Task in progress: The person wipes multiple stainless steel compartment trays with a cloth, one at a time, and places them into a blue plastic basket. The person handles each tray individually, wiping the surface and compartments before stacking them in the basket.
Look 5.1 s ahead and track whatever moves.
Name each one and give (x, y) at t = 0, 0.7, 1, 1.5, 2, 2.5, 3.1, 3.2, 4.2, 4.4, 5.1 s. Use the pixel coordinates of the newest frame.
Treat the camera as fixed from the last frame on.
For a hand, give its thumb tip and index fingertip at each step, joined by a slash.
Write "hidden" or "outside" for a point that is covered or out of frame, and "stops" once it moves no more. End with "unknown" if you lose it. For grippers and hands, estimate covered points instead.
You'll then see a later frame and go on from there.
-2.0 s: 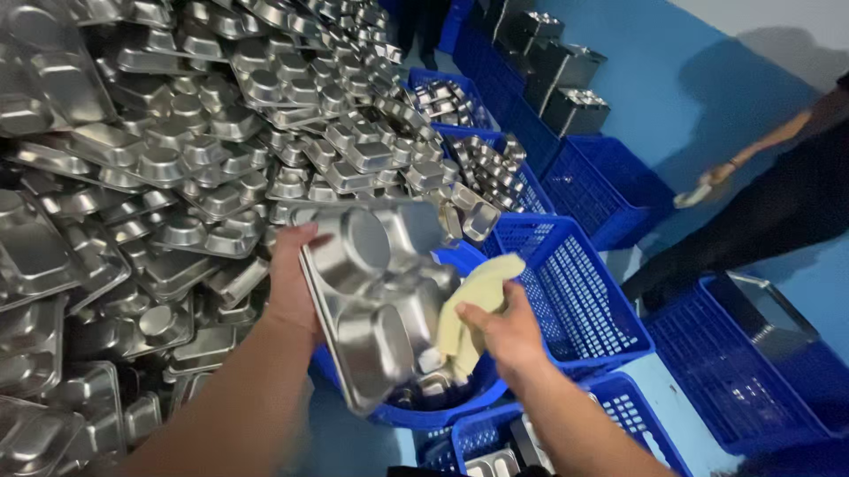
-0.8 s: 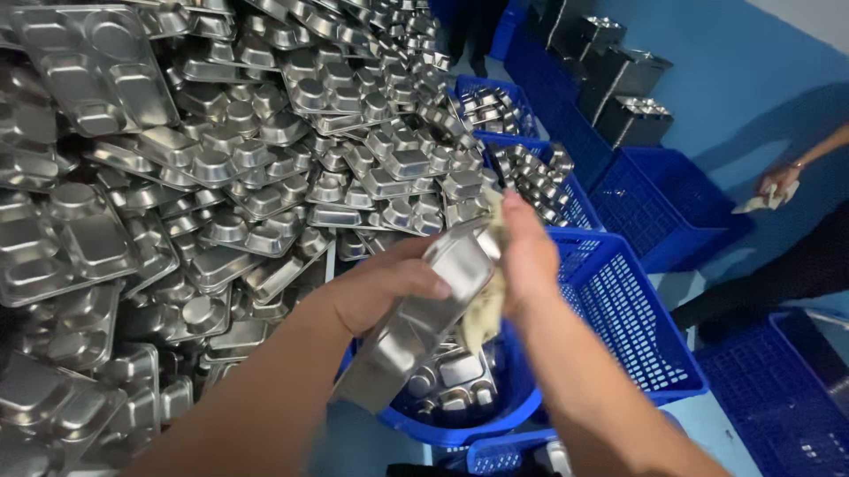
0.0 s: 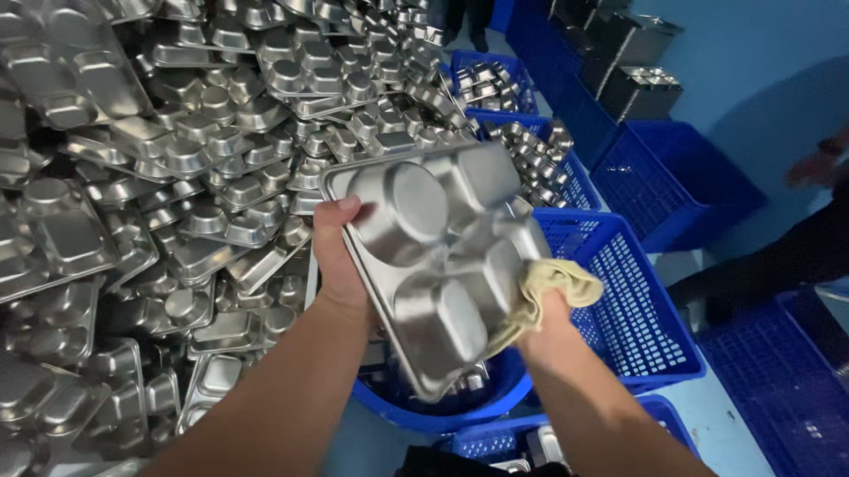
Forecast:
steel compartment tray: (435, 265) (453, 244) (437, 235) (451, 309) (420, 325) (408, 276) (419, 267) (417, 268) (408, 234) (411, 227) (432, 154)
pale yellow wiping cloth: (547, 297) (480, 334) (486, 324) (425, 251) (346, 293) (408, 221) (474, 187) (475, 198) (456, 259) (416, 278) (386, 278)
left hand: (346, 191)/(397, 170) (410, 305)/(403, 232) (350, 220)/(369, 215) (367, 221)/(385, 221) (345, 211)/(397, 229) (326, 203)/(341, 197) (298, 199)/(346, 193) (303, 202)/(348, 196) (316, 175)/(325, 173) (310, 168)/(337, 167) (283, 123)/(327, 96)
right hand: (514, 230)/(485, 230) (502, 255)/(491, 254) (499, 262)/(488, 271) (339, 354)/(354, 244) (365, 242)/(354, 233) (404, 291)/(402, 247) (445, 215)/(481, 168) (440, 232)/(477, 191) (423, 268)/(451, 239) (413, 277)/(439, 228) (428, 239)/(398, 227)

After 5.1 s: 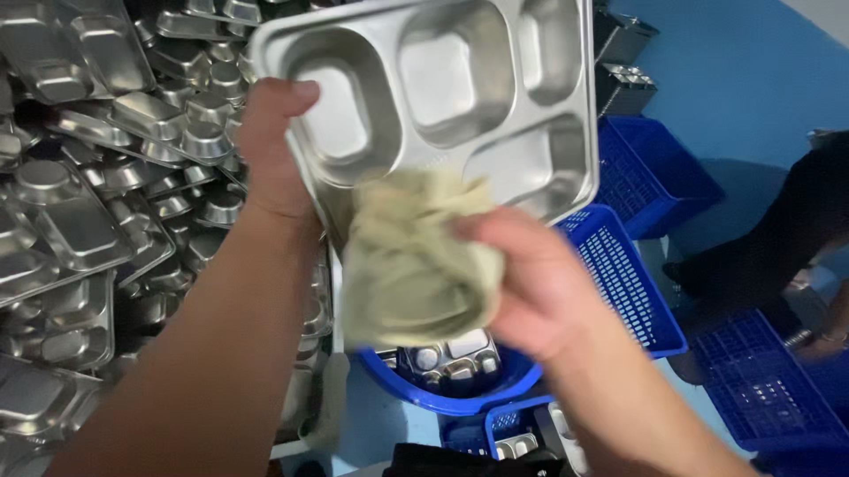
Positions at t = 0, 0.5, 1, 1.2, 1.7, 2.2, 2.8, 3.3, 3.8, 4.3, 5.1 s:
steel compartment tray: (431, 133) (408, 147) (387, 142) (403, 166) (461, 457) (587, 405) stops
pale yellow wiping cloth: (415, 258) (496, 253) (459, 339) (474, 361) outside outside (490, 391) (361, 370) (268, 266) (226, 172) (298, 237)
bright yellow and grey rag: hidden hidden hidden hidden hidden hidden (202, 90) (202, 90) (202, 90) (202, 90) (297, 173)
left hand: (302, 90)/(348, 62) (268, 100)/(295, 86) (297, 113)/(305, 86) (331, 138)/(348, 118) (470, 414)/(467, 420) (571, 388)/(544, 360) (485, 322)/(492, 342) (326, 342)/(336, 341) (251, 239)/(254, 242) (209, 164)/(206, 171) (286, 218)/(291, 223)
right hand: (463, 217)/(425, 205) (507, 231)/(469, 214) (476, 307)/(433, 280) (497, 320)/(460, 320) outside outside (508, 360)/(486, 361) (384, 331)/(372, 340) (331, 244)/(330, 253) (249, 132)/(253, 141) (336, 150)/(338, 148)

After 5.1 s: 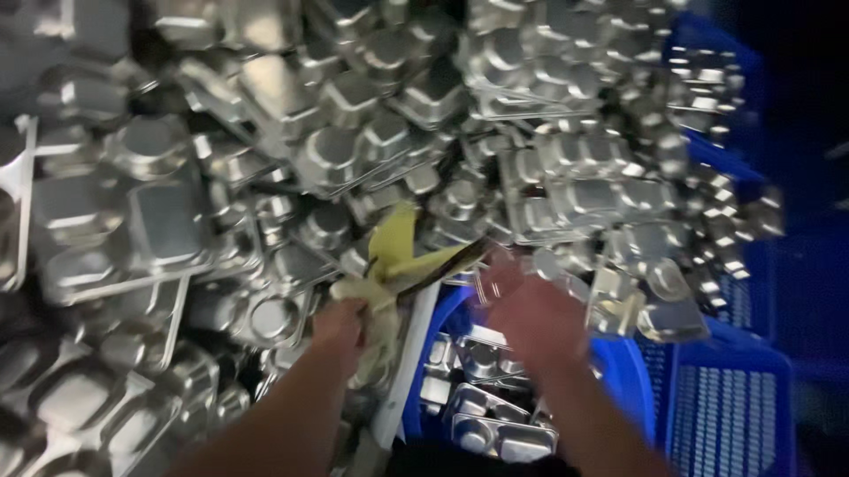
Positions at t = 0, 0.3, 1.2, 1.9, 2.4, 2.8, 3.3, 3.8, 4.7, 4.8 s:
pale yellow wiping cloth: (371, 325) (494, 218) (467, 322) (579, 353) outside outside outside outside outside outside
steel compartment tray: (318, 122) (318, 122) (291, 101) (480, 315) (525, 434) outside outside outside outside outside
bright yellow and grey rag: (405, 252) (728, 117) (691, 170) (691, 170) (691, 170) hidden hidden hidden hidden hidden
left hand: (367, 294)/(371, 298) (440, 237)/(440, 229) (300, 154)/(300, 154) (371, 425)/(409, 371) outside outside outside outside outside outside
right hand: (472, 300)/(475, 271) (629, 184)/(608, 181) (496, 314)/(473, 299) (603, 310)/(574, 313) outside/(716, 469) outside outside outside outside outside

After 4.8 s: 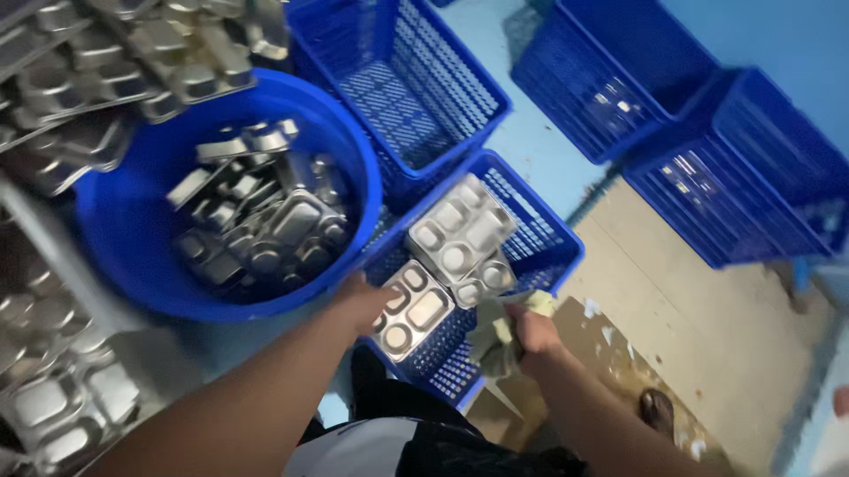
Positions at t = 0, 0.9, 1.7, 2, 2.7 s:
pale yellow wiping cloth: (501, 331) (259, 377) (259, 296) (329, 243) (423, 261)
left hand: (401, 292)/(367, 268) (245, 380)/(181, 336) (296, 354)/(290, 304) (284, 310)/(273, 292) (353, 285)/(342, 296)
right hand: (507, 306)/(497, 312) (232, 376)/(211, 367) (296, 269)/(280, 289) (336, 244)/(323, 243) (437, 264)/(431, 263)

